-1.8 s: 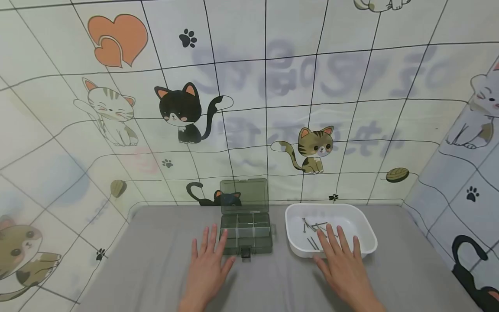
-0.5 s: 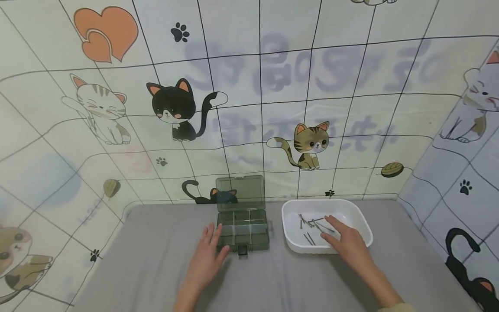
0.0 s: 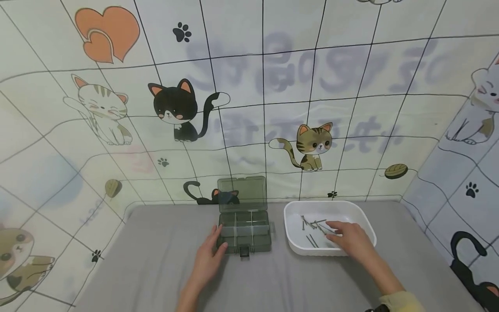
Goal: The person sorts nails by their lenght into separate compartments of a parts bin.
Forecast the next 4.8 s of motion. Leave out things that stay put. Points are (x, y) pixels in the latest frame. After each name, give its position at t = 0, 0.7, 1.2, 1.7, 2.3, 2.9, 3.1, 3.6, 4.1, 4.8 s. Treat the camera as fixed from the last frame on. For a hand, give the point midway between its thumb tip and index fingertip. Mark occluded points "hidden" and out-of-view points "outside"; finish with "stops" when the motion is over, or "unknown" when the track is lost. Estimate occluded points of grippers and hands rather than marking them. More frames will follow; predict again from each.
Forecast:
long gray nail: (320, 221) (320, 221) (320, 221) (320, 221) (320, 221) (322, 220) (321, 220) (321, 220) (315, 215) (299, 214)
right hand: (329, 231) (333, 226) (334, 229) (333, 232) (332, 229) (333, 227) (332, 225) (330, 224) (324, 219) (306, 217)

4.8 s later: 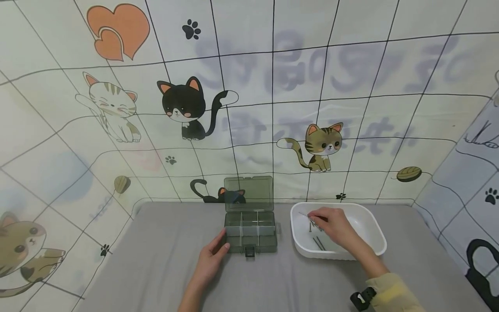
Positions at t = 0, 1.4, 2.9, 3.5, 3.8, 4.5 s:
long gray nail: (306, 216) (267, 227) (263, 243) stops
right hand: (313, 219) (275, 231) (320, 218) (322, 223) (321, 227) (319, 227)

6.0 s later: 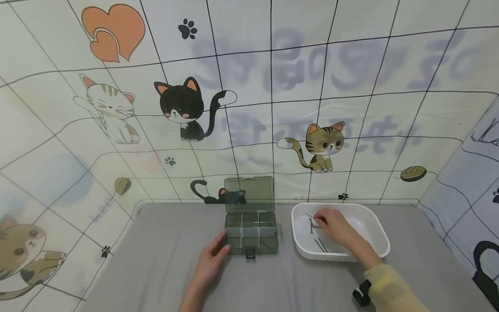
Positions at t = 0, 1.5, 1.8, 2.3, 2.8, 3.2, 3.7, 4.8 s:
long gray nail: (310, 217) (288, 222) (276, 227) (267, 229) (268, 231) (266, 243) stops
right hand: (318, 222) (294, 227) (285, 230) (275, 233) (274, 233) (286, 228) (308, 221) (333, 221)

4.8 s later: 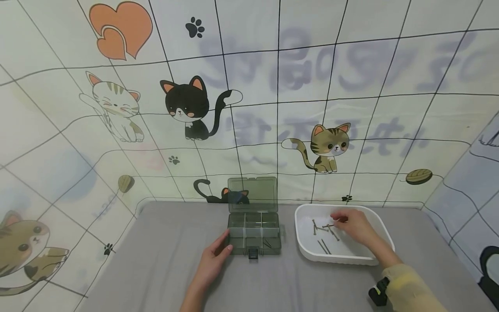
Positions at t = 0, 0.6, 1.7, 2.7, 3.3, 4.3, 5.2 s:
long gray nail: (331, 226) (331, 226) (327, 225) (328, 223) (325, 220) (307, 223) (281, 229)
right hand: (337, 223) (337, 224) (336, 230) (336, 228) (333, 225) (316, 227) (291, 232)

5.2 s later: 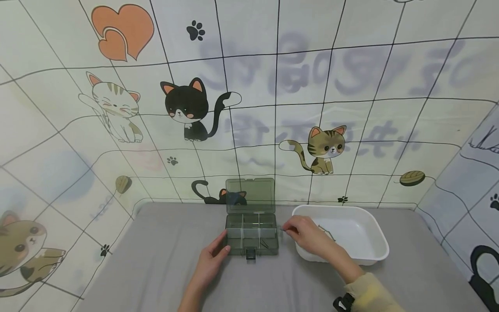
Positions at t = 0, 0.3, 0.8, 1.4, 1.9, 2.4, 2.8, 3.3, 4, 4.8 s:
long gray nail: (279, 229) (271, 230) (266, 229) (267, 243) hidden hidden hidden hidden hidden hidden
right hand: (288, 232) (280, 233) (275, 232) (281, 232) (294, 228) (319, 230) (323, 234) (323, 239) (323, 245) (324, 243)

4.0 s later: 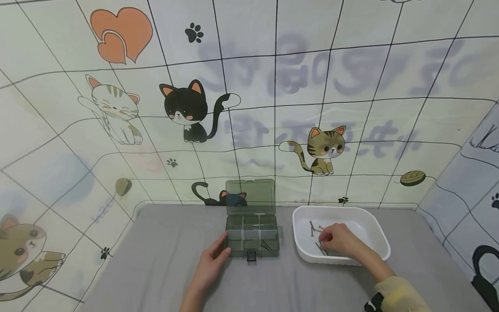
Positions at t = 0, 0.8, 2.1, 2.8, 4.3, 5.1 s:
long gray nail: (324, 248) (322, 242) (311, 225) (293, 227) (265, 230) (268, 245)
right hand: (324, 246) (325, 244) (313, 234) (298, 231) (269, 230) (290, 231)

